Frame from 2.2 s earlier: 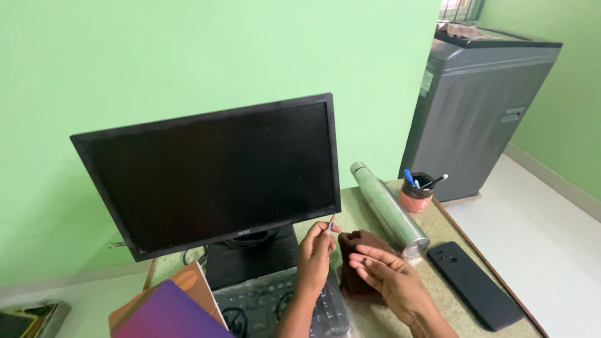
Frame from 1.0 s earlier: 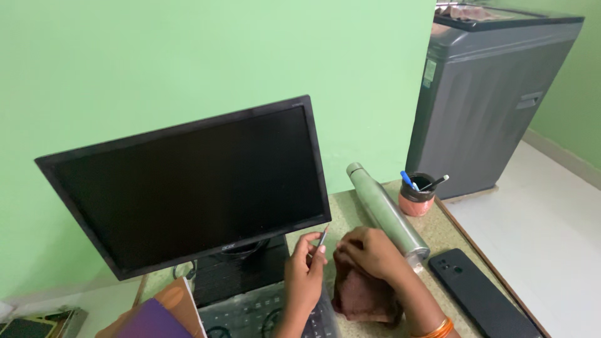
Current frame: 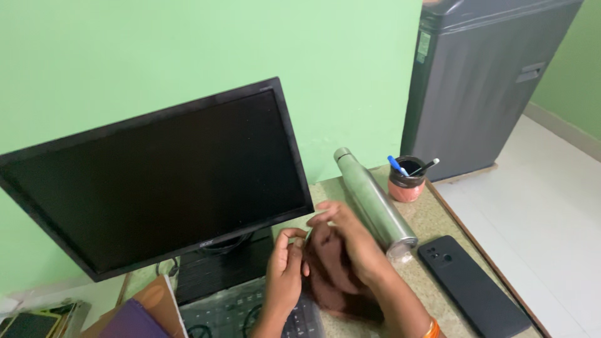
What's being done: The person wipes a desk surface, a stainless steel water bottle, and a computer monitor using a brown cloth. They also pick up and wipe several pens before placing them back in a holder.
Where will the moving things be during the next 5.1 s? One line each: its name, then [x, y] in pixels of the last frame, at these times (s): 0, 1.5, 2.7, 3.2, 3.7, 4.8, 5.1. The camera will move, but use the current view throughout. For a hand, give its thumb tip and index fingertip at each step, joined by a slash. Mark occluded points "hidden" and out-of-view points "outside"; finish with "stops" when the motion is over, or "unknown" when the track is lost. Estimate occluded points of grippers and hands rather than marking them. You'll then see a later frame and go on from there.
brown cloth: [336, 277] [352, 292] [336, 279] [337, 327] stops
short dark pen: [305, 240] [421, 167] hidden hidden hidden hidden hidden
clear pen with black cap: hidden hidden hidden hidden [236, 299] [186, 309] [202, 301]
plastic-wrapped black keyboard: [239, 315] [239, 315] [239, 315] outside outside outside outside
purple SBI Life booklet: [131, 324] [131, 324] [131, 324] outside outside outside outside
orange-brown notebook: [158, 298] [158, 298] [158, 298] [155, 302] [175, 290] [129, 319] [139, 312]
left hand: [301, 239]/[309, 237] [355, 221]/[349, 195] outside/[280, 326] outside outside outside outside
right hand: [335, 209]/[321, 211] [440, 159]/[440, 152] [306, 292]/[306, 283] [278, 321]/[282, 296] [274, 330]/[283, 307] [215, 315]/[223, 282] [232, 303]/[241, 284]

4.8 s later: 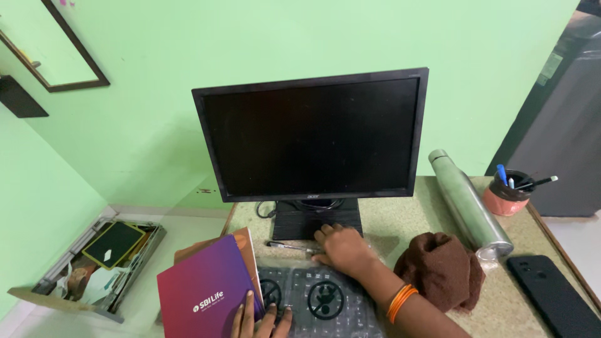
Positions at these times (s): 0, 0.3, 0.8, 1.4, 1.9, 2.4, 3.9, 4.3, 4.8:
brown cloth: [439, 270] [439, 270] [439, 270] [439, 270] [439, 270] [439, 270] [451, 284] [469, 264] [441, 270]
clear pen with black cap: [293, 247] [304, 245] [325, 248] [329, 252] [344, 217] [335, 237] [416, 213] [397, 198] hidden
plastic-wrapped black keyboard: [296, 302] [299, 301] [304, 295] [304, 293] [305, 281] [306, 271] stops
purple SBI Life booklet: [208, 296] [215, 292] [230, 277] [230, 278] [226, 277] [235, 263] stops
orange-brown notebook: [242, 244] [247, 242] [267, 237] [268, 235] [261, 232] [254, 229] stops
left hand: [283, 319]/[285, 307] [282, 321]/[288, 307] [301, 337]/[294, 302] [304, 336]/[297, 299] [312, 321]/[301, 285] outside [415, 222]/[423, 219] [391, 208]/[401, 207] [428, 236]/[434, 229]
right hand: [313, 259]/[320, 237] [326, 254]/[333, 243] [350, 246]/[362, 245] [358, 264]/[382, 265] [366, 235]/[379, 231] [357, 251]/[369, 242] [441, 271]/[441, 260] [454, 226]/[453, 223] [452, 198]/[452, 185]

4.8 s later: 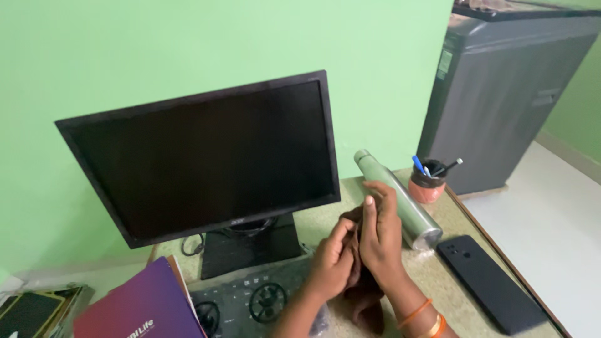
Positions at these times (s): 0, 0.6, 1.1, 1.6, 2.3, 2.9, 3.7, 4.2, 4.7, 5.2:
brown cloth: [362, 282] [356, 253] [385, 248] [333, 255] [356, 271] [346, 253] [400, 264] [400, 264] [401, 268] [367, 255]
clear pen with black cap: hidden hidden [364, 225] [331, 203] [330, 216] [363, 194] [320, 208] [316, 204] [330, 216] [335, 212]
left hand: [356, 241]/[361, 232] [354, 235]/[356, 234] [354, 238]/[355, 241] [333, 226]/[333, 213] [319, 220]/[347, 225] [358, 242]/[358, 221] [307, 221]/[311, 235] [302, 222]/[306, 236] [323, 224]/[320, 238] [329, 226]/[329, 219]
right hand: [369, 200]/[368, 186] [387, 194]/[363, 192] [431, 187]/[414, 199] [332, 222]/[344, 203] [342, 241]/[336, 226] [360, 202]/[363, 184] [326, 268]/[323, 240] [321, 278]/[333, 246] [330, 244]/[340, 241] [370, 204]/[377, 203]

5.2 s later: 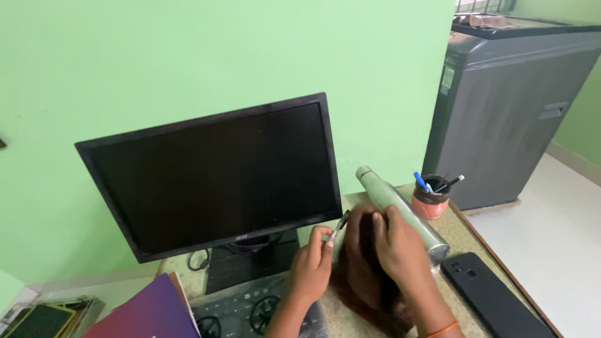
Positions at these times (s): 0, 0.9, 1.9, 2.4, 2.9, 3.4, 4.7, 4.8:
brown cloth: [366, 272] [394, 295] [394, 295] [394, 295] [394, 295] [394, 295] [369, 266] [358, 278]
clear pen with black cap: [337, 228] [365, 241] [438, 181] stops
grey pen: hidden hidden [322, 258] [322, 258] [322, 258] [323, 258] [334, 210] [350, 200]
left hand: [331, 242]/[331, 235] [352, 251]/[354, 245] [404, 250]/[391, 216] [349, 232]/[344, 231] [319, 252]/[316, 247] [324, 257]/[319, 250] [341, 230]/[348, 230] [349, 241]/[352, 235]
right hand: [372, 221]/[378, 219] [368, 257]/[372, 232] [445, 171]/[446, 170] [379, 214]/[372, 213] [334, 265]/[341, 257] [334, 261]/[345, 260] [378, 207]/[372, 196] [343, 216]/[334, 213]

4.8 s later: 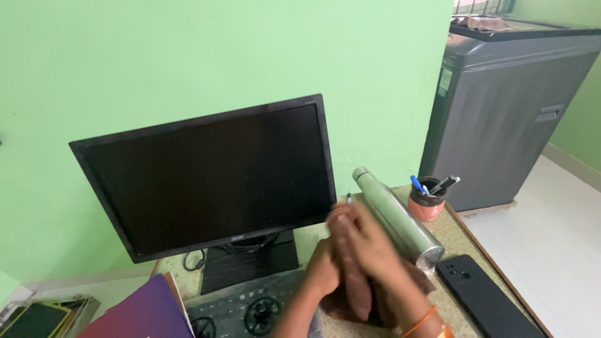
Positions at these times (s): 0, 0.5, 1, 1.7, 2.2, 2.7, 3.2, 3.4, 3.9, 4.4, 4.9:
brown cloth: [355, 277] [400, 254] [388, 250] [345, 261] [355, 259] [351, 281] [376, 289] [366, 295] [358, 298] [371, 294] [370, 294]
grey pen: [348, 200] [377, 234] [339, 211] [355, 197] [350, 196] [325, 208] [287, 226] [294, 263] [312, 241] [327, 244] [343, 237]
silver-white pen: [323, 257] [323, 257] [323, 257] [323, 257] [323, 257] [323, 257] [323, 257] [323, 257] [321, 250] [330, 232] [346, 232]
left hand: [347, 241]/[350, 235] [361, 257]/[369, 259] [344, 223]/[348, 216] [353, 242]/[347, 236] [355, 233]/[352, 226] [330, 218]/[338, 204] [259, 208]/[276, 209] [286, 207]/[299, 216] [321, 244]/[313, 249] [337, 245]/[332, 246] [348, 236]/[352, 222]
right hand: [341, 216]/[332, 213] [430, 181]/[409, 192] [411, 189]/[388, 190] [349, 215]/[340, 217] [350, 213]/[343, 202] [335, 222]/[331, 217] [348, 244]/[354, 243] [342, 243]/[340, 230] [326, 263]/[341, 260] [344, 246]/[337, 243] [347, 215]/[365, 191]

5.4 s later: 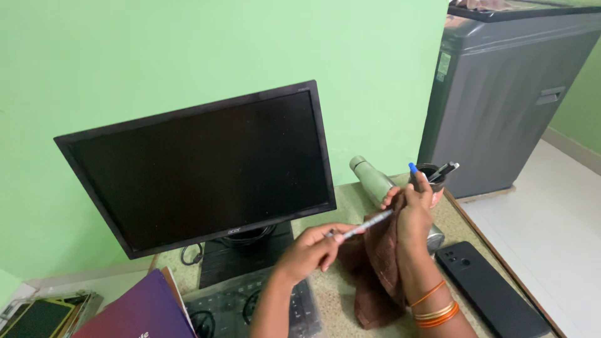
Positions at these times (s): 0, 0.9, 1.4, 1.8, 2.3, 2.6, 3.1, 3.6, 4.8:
brown cloth: [380, 268] [369, 288] [370, 289] [374, 283] [374, 283] [374, 283] [374, 283] [374, 283] [368, 269]
grey pen: [329, 236] [303, 224] [287, 234] [298, 220] [354, 200] [356, 198] [401, 184] [434, 161] hidden
silver-white pen: [364, 225] [325, 206] [296, 222] [304, 220] [354, 192] [357, 191] [406, 179] [433, 158] hidden
left hand: [343, 238]/[357, 233] [329, 212]/[327, 201] [272, 203]/[278, 205] [296, 207]/[305, 207] [327, 214]/[337, 213] [334, 220]/[341, 217] [357, 217]/[356, 204] [379, 212]/[380, 202] [331, 248]/[325, 246]
right hand: [409, 185]/[416, 170] [327, 226]/[320, 207] [338, 256]/[339, 246] [314, 245]/[313, 231] [349, 204]/[343, 201] [349, 203]/[344, 197] [401, 178]/[401, 174] [432, 154]/[435, 151] [369, 193]/[370, 210]

